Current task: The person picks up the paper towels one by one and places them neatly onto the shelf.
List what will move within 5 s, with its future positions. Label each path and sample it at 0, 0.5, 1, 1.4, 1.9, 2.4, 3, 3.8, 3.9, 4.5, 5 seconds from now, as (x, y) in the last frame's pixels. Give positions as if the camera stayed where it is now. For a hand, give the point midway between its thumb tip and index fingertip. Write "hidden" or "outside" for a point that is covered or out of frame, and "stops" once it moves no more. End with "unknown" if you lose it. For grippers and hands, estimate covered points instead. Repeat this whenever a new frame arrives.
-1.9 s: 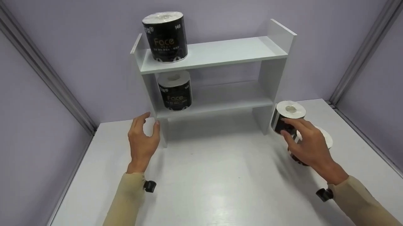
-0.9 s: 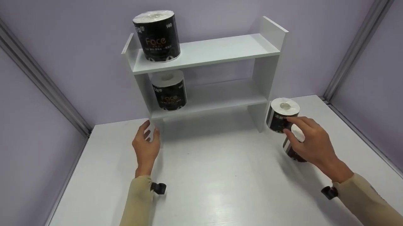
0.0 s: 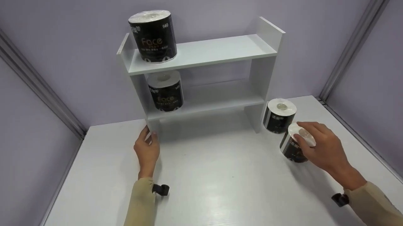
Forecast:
right hand: (296, 130) (299, 134) (300, 137) (299, 140) (298, 140) (296, 140) (296, 141) (295, 140) stops

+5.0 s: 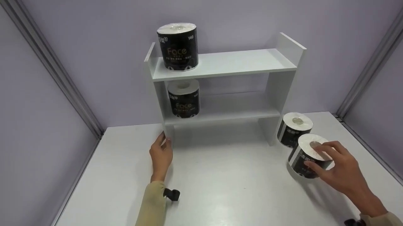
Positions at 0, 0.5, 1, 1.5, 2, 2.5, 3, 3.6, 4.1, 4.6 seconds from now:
paper roll in black wrapper: (310, 156) (311, 154) (309, 153) (306, 152) (304, 151) (300, 149) (297, 148) (294, 145) (292, 142) (291, 139)
right hand: (309, 154) (309, 154) (308, 153) (305, 152) (302, 150) (299, 148) (295, 146) (293, 144) (292, 142) (291, 139)

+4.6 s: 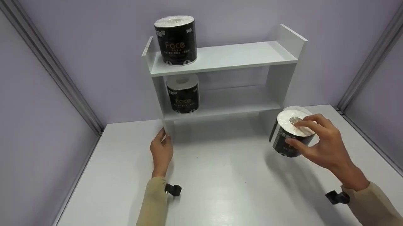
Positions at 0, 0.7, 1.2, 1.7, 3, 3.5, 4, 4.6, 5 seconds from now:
paper roll in black wrapper: (292, 133) (288, 130) (285, 128) (282, 126) (278, 121) (276, 119) (273, 117) (271, 114) (270, 112)
right hand: (291, 133) (288, 130) (284, 128) (281, 126) (276, 121) (275, 119) (272, 117) (270, 114) (268, 112)

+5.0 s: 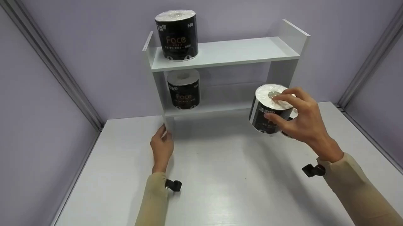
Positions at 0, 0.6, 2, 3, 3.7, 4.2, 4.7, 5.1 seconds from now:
paper roll in black wrapper: (271, 109) (268, 106) (263, 101) (260, 99) (259, 97) (259, 95) stops
right hand: (269, 108) (267, 104) (262, 99) (258, 96) (257, 92) (256, 90) stops

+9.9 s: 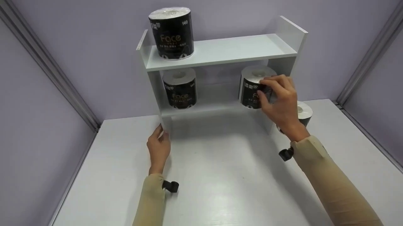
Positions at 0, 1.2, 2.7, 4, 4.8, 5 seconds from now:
right hand: (259, 86) (258, 84) (256, 80) (265, 84) (279, 87) (282, 88)

